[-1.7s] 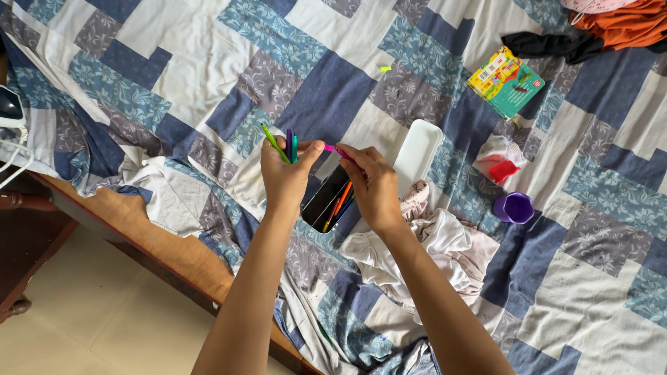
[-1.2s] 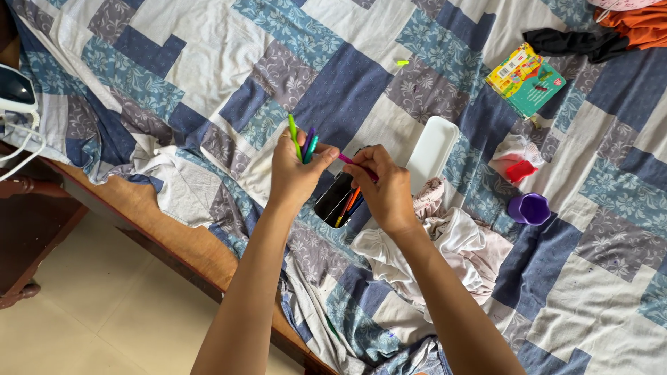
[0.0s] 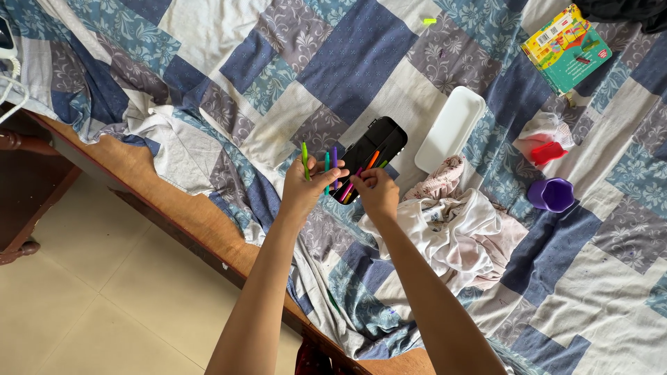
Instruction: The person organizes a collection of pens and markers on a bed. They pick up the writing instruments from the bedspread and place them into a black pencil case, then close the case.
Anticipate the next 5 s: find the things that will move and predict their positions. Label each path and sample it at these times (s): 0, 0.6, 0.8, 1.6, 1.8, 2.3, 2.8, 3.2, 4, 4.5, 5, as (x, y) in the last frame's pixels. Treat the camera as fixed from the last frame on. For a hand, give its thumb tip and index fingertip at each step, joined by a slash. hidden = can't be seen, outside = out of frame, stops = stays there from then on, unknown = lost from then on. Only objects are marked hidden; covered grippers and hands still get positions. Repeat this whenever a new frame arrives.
lime green pen: (305, 160) (332, 182) (335, 183) (339, 176) (338, 175) (333, 172) (339, 165) (374, 154) (391, 165) stops
teal pen: (326, 170) (347, 194) (348, 196) (392, 151) stops
purple pen: (335, 162) (352, 187) (356, 186) (397, 152) (394, 155) (392, 146) stops
neon yellow pen cap: (429, 21) (429, 21) (429, 21) (429, 21) (429, 21) (429, 21) (429, 21) (429, 21) (429, 21) (429, 21) (448, 22)
left hand: (335, 169)/(315, 166) (357, 199)/(336, 192) (356, 206)/(340, 194) (341, 180)/(338, 171) (340, 179)/(339, 170) (333, 178)/(328, 165) (340, 172)/(337, 165) (373, 160)/(368, 157) (364, 122)/(357, 111) (408, 115)/(369, 105) (408, 133)/(386, 130)
right hand: (354, 179)/(364, 178) (354, 190)/(352, 188) (353, 193)/(353, 194) (394, 142)/(400, 146) (389, 146)/(396, 149) (394, 139)/(404, 134) (396, 148)/(403, 148) (396, 160)/(394, 162) (391, 184)/(395, 174) (428, 148)/(425, 145) (432, 57)/(430, 36)

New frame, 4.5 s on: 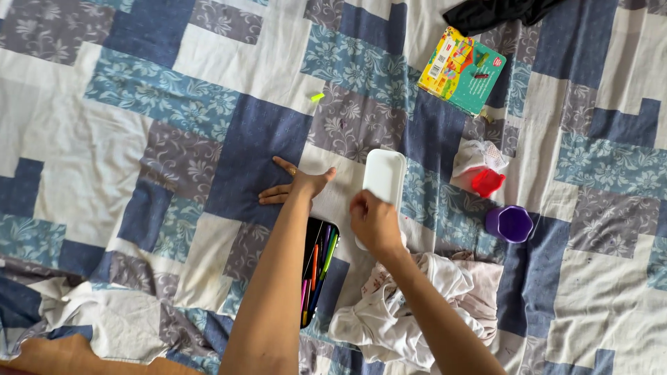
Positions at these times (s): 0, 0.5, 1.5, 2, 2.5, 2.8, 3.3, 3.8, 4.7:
black pencil case: (316, 269) (316, 269) (316, 269) (316, 269) (316, 269) (316, 269) (316, 269) (316, 269) (246, 247)
lime green pen: (329, 253) (329, 253) (329, 253) (335, 233) (334, 239) (336, 239) (334, 243) (321, 249) (340, 273)
neon yellow pen cap: (317, 97) (321, 83) (358, 215) (350, 237) (356, 228) (351, 231) (343, 234) (345, 243) (347, 258)
left hand: (332, 167)/(291, 167) (345, 170)/(325, 170) (325, 208)/(316, 209) (330, 241)/(326, 234) (329, 244)/(330, 232) (326, 246)/(329, 232) (322, 253)/(327, 237) (319, 255)/(315, 246) (278, 287)/(219, 266)
right hand: (359, 207)/(355, 206) (327, 108)/(316, 90) (357, 216)/(356, 205) (350, 234)/(350, 225) (359, 224)/(353, 219) (356, 223)/(347, 219) (349, 226)/(341, 225) (328, 227)/(326, 232) (320, 229)/(333, 218)

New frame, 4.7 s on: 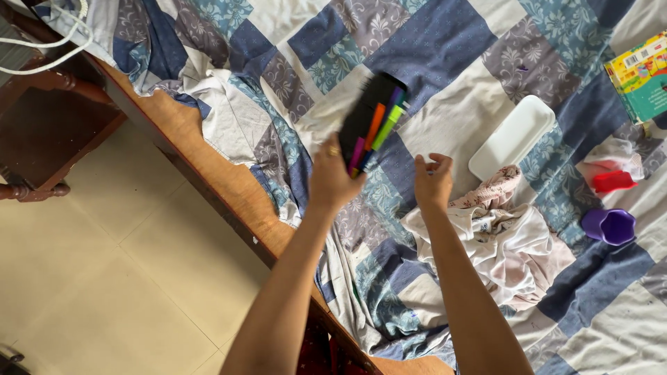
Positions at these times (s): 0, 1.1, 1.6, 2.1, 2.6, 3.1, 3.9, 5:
black pencil case: (369, 125) (417, 204) (425, 201) (425, 187) stops
white and pale pink garment: (495, 242) (559, 353) (566, 371) (568, 360) (590, 357) (596, 341) outside outside
left hand: (364, 177)/(333, 131) (394, 243)/(379, 194) (408, 243)/(399, 187) (451, 275)/(488, 235) (500, 240)/(510, 178) (521, 243)/(513, 167) (498, 242)/(486, 171) outside
right hand: (418, 158)/(431, 158) (547, 353)/(570, 361) (465, 312)/(535, 301) (463, 300)/(530, 289) (469, 299)/(535, 283) (497, 298)/(542, 280) (601, 193)/outside (599, 194)/outside

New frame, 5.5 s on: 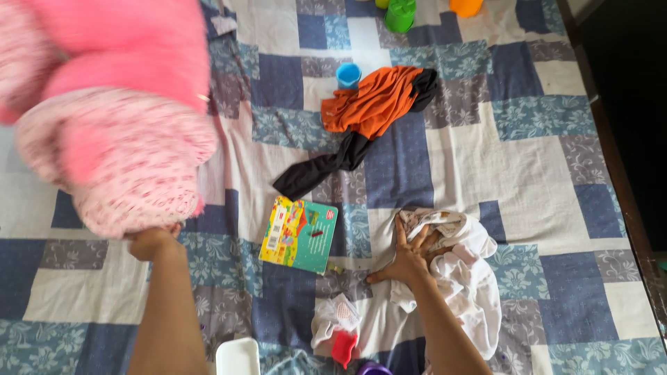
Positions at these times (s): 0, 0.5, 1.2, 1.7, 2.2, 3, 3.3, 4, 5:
white and pale pink garment: (453, 271) (454, 272) (459, 270) (464, 263) (472, 256) (483, 267) stops
pink plush toy: (115, 104) (185, 151) (185, 151) (185, 151) (185, 151) hidden hidden hidden hidden
dark brown pen cap: (317, 233) (317, 233) hidden hidden (237, 305) hidden hidden outside outside
left hand: (139, 220)/(156, 221) (305, 240)/(266, 221) (308, 239)/(315, 222) (295, 255)/(316, 237) (250, 293)/(240, 275) outside/(254, 350) outside outside outside
right hand: (371, 285)/(401, 218) (371, 286)/(401, 217) (371, 289)/(405, 218) (368, 288)/(403, 215) (370, 293)/(406, 223) (401, 331)/(413, 294) outside outside outside

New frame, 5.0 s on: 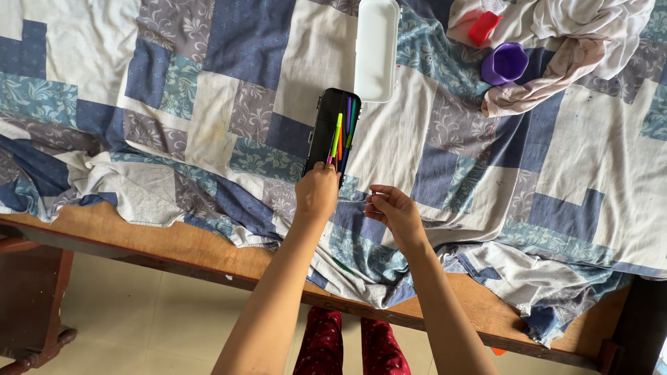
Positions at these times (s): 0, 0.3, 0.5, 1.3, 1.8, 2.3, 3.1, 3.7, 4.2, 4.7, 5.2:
dark brown pen: hidden hidden hidden (349, 201) (325, 195) (341, 163) (352, 164) (345, 178) (340, 184) (340, 168) (340, 169)
dark brown pen cap: (373, 194) hidden hidden hidden hidden hidden (368, 159) hidden hidden hidden hidden
left hand: (337, 174)/(330, 177) (338, 179)/(335, 178) (340, 182)/(331, 182) (349, 206)/(343, 207) (331, 194)/(336, 194) (346, 164)/(347, 158) (358, 163)/(364, 154) (351, 179)/(341, 160) (347, 187)/(336, 187) (337, 165)/(326, 166) (324, 164)/(327, 148)
right hand: (375, 198)/(371, 189) (373, 198)/(369, 193) (370, 201)/(367, 200) (360, 196)/(356, 207) (417, 171)/(416, 172) (394, 170)/(389, 155) (380, 162)/(373, 156) (366, 177)/(361, 182) (393, 178)/(395, 172) (403, 180)/(404, 175) (382, 182)/(372, 182)

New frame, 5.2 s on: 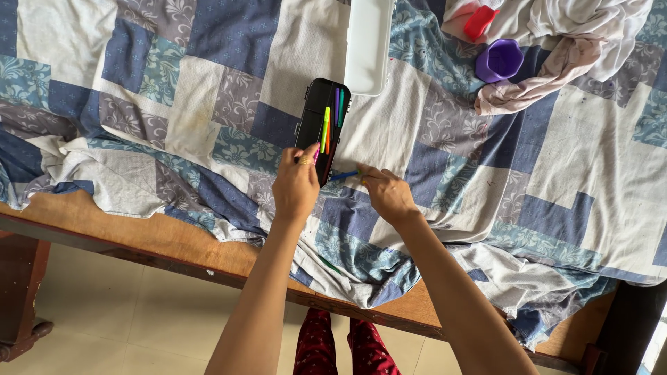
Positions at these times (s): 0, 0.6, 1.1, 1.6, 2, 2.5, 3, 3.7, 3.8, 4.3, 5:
blue pen with green cap: (348, 174) (332, 156) (329, 155) (329, 155) hidden hidden hidden hidden hidden hidden hidden
left hand: (313, 163)/(316, 146) (321, 151)/(317, 124) (315, 152)/(321, 121) (331, 128)/(330, 120) (329, 132)/(327, 131) (323, 141)/(323, 135) (322, 153)/(322, 151) (318, 158)/(325, 148) (319, 156)/(326, 146) (314, 170)/(317, 161) (316, 147)/(315, 140)
right hand: (372, 181)/(362, 181) (357, 160)/(346, 155) (361, 148)/(356, 142) (358, 152)/(357, 148) (360, 152)/(361, 145) (359, 150)/(361, 144) (362, 150)/(363, 144) (361, 153)/(362, 150) (360, 155)/(362, 151) (361, 157)/(362, 152) (358, 139)/(354, 134)

